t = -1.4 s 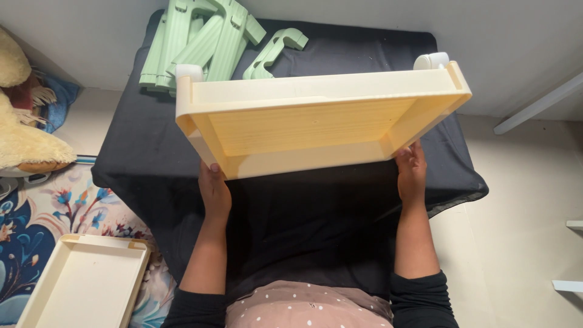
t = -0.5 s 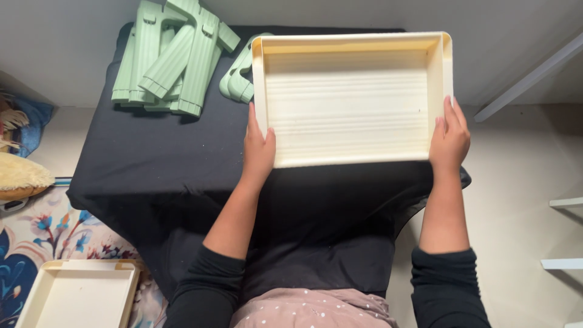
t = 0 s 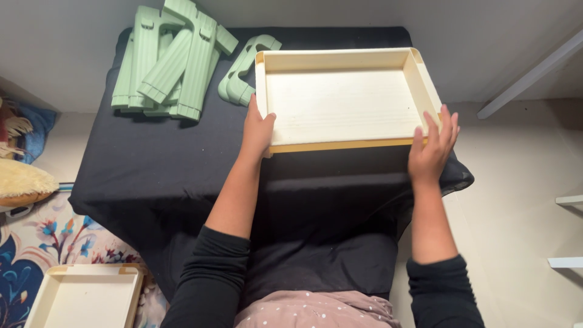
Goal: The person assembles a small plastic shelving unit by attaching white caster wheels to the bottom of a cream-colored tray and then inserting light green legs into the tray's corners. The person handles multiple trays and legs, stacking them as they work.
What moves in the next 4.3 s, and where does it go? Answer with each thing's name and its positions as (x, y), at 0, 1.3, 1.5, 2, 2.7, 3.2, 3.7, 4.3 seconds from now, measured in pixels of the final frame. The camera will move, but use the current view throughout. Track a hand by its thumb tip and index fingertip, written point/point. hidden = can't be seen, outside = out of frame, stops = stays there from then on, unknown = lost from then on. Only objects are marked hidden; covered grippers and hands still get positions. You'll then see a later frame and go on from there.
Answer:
cream plastic tray with caster wheels: (344, 100) (346, 91) (346, 88) (340, 94) (340, 86) (331, 85) (329, 95) (329, 95)
left hand: (271, 115)/(255, 90) (315, 155)/(303, 131) (299, 146)/(304, 127) (268, 128)/(252, 105) (294, 148)/(282, 117) (294, 147)/(288, 131) (207, 113)/(194, 95) (202, 110)/(194, 95)
right hand: (417, 128)/(424, 113) (303, 176)/(312, 151) (309, 165)/(314, 148) (343, 172)/(354, 162) (370, 155)/(378, 140) (364, 155)/(381, 136) (202, 120)/(208, 98) (219, 105)/(226, 93)

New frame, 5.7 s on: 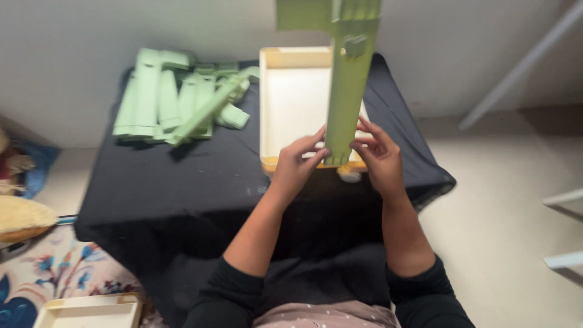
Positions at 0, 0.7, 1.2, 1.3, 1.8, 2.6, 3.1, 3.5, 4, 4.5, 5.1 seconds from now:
cream plastic tray with caster wheels: (305, 109) (305, 109) (315, 107) (313, 109) (294, 117) (284, 118) (290, 118) (299, 108) (319, 99) stops
light green L-shaped plastic leg: (348, 82) (383, 97) (382, 95) (377, 95) (369, 57) (374, 51) (379, 51) (392, 56) (377, 100) (383, 105) (383, 112)
left hand: (328, 151)/(327, 122) (358, 149)/(361, 126) (331, 170)/(342, 146) (325, 165)/(338, 146) (308, 157)/(315, 137) (302, 139)/(312, 136) (302, 136)/(310, 131) (312, 132)/(319, 128) (324, 152)/(328, 144) (349, 119)/(355, 106) (373, 109)/(372, 110)
right hand: (353, 144)/(360, 116) (380, 146)/(391, 117) (379, 144)/(382, 120) (376, 145)/(378, 123) (372, 125)/(392, 76) (370, 106)/(380, 73) (368, 114)/(380, 82) (370, 123)/(382, 90) (367, 141)/(369, 121) (401, 123)/(389, 110) (395, 118)/(376, 112)

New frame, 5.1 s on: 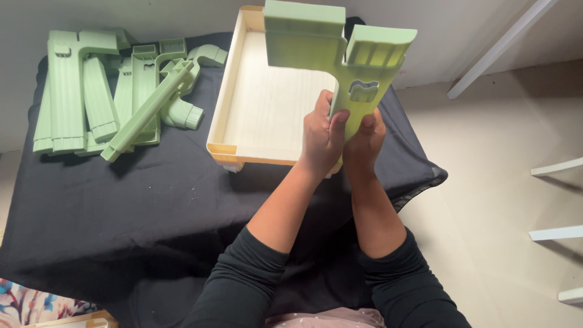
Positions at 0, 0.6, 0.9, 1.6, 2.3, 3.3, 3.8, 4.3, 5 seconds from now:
light green L-shaped plastic leg: (358, 108) (364, 101) (371, 96) (391, 108) stops
light green L-shaped plastic leg: (148, 110) (148, 110) (148, 110) (148, 110) (145, 79) (181, 87) (240, 79) (257, 90) (262, 97)
left hand: (345, 111)/(345, 106) (352, 106)/(348, 103) (360, 107)/(356, 100) (161, 134)/(145, 117) (138, 140)/(128, 127) (218, 148)/(216, 123) (240, 149)/(236, 123) (246, 151)/(243, 123) (251, 155)/(248, 130)
right hand: (373, 118)/(350, 106) (379, 112)/(352, 101) (385, 108)/(366, 92) (165, 160)/(176, 127) (169, 125)/(177, 101) (240, 144)/(235, 118) (269, 150)/(265, 128) (274, 150)/(271, 132) (275, 154)/(275, 140)

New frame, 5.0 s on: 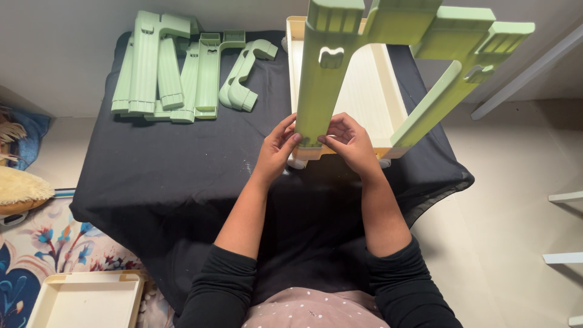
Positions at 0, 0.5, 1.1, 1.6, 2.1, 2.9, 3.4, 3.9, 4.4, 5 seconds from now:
cream plastic tray with caster wheels: (350, 89) (350, 89) (350, 89) (350, 89) (350, 89) (350, 89) (335, 89) (330, 87) stops
light green L-shaped plastic leg: (443, 102) (443, 102) (443, 102) (443, 102) (443, 102) (443, 102) (419, 96) (413, 97) (411, 98) (402, 99)
light green L-shaped plastic leg: (322, 84) (324, 91) (324, 91) (323, 93) (324, 94) (319, 93) (290, 89) (284, 87) (281, 82) (274, 87)
left hand: (300, 136)/(300, 114) (306, 129)/(308, 115) (306, 90)/(321, 97) (308, 95)/(320, 92) (308, 96)/(318, 86) (304, 98)/(312, 87) (278, 88)/(291, 85) (269, 85)/(284, 76) (291, 96)/(268, 88) (345, 48)/(354, 40)
right hand: (322, 137)/(323, 124) (324, 138)/(324, 127) (322, 138)/(324, 129) (327, 132)/(323, 120) (338, 88)/(326, 74) (335, 93)/(320, 82) (389, 128)/(402, 111) (401, 127)/(394, 113) (398, 127)/(391, 114) (393, 128)/(380, 117)

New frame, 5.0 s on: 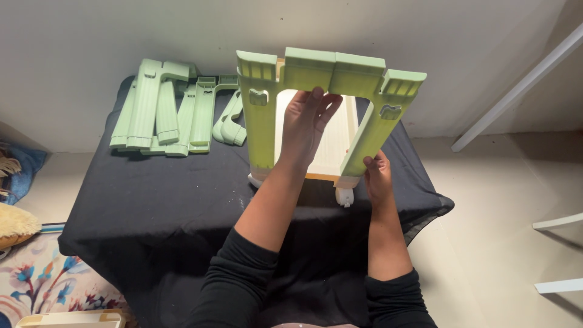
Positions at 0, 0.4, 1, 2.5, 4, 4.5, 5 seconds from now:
cream plastic tray with caster wheels: (314, 123) (311, 122) (313, 124) (343, 141) (343, 130) (335, 132) (332, 130)
light green L-shaped plastic leg: (375, 132) (374, 132) (379, 135) (271, 130) (325, 36) (352, 45) (359, 48)
light green L-shaped plastic leg: (261, 122) (260, 122) (259, 125) (255, 88) (267, 50) (285, 46) (290, 47)
left hand: (316, 91)/(325, 84) (326, 118)/(330, 114) (327, 185)/(319, 163) (289, 194)/(269, 169) (318, 155)/(302, 129) (300, 169)/(286, 139) (266, 152)/(264, 137)
right hand: (368, 158)/(358, 148) (366, 157)/(359, 147) (367, 161)/(363, 149) (392, 190)/(406, 178) (364, 201)/(389, 179) (309, 219)/(337, 185) (289, 215)/(304, 184)

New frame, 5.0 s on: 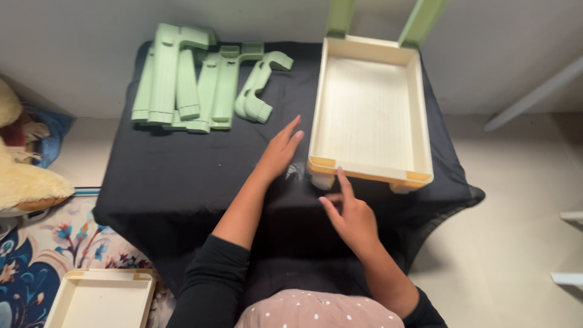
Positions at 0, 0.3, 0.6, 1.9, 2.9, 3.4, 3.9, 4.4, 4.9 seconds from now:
light green L-shaped plastic leg: (340, 16) outside stops
light green L-shaped plastic leg: (164, 73) (164, 73) (172, 75) (265, 100) (346, 104) (349, 109) (352, 120) (353, 125) (351, 127)
left hand: (300, 134)/(298, 116) (236, 120)/(233, 112) (182, 113)/(155, 95) (271, 165)/(238, 142) (324, 158)/(323, 133) (324, 161)/(325, 138) (324, 135)/(333, 116) (330, 124)/(346, 129) (330, 129)/(347, 124)
right hand: (322, 202)/(340, 171) (267, 183)/(264, 165) (194, 129)/(197, 110) (272, 165)/(275, 129) (350, 162)/(357, 129) (350, 165)/(357, 132) (359, 155)/(371, 121) (358, 147)/(356, 128) (352, 144)/(355, 118)

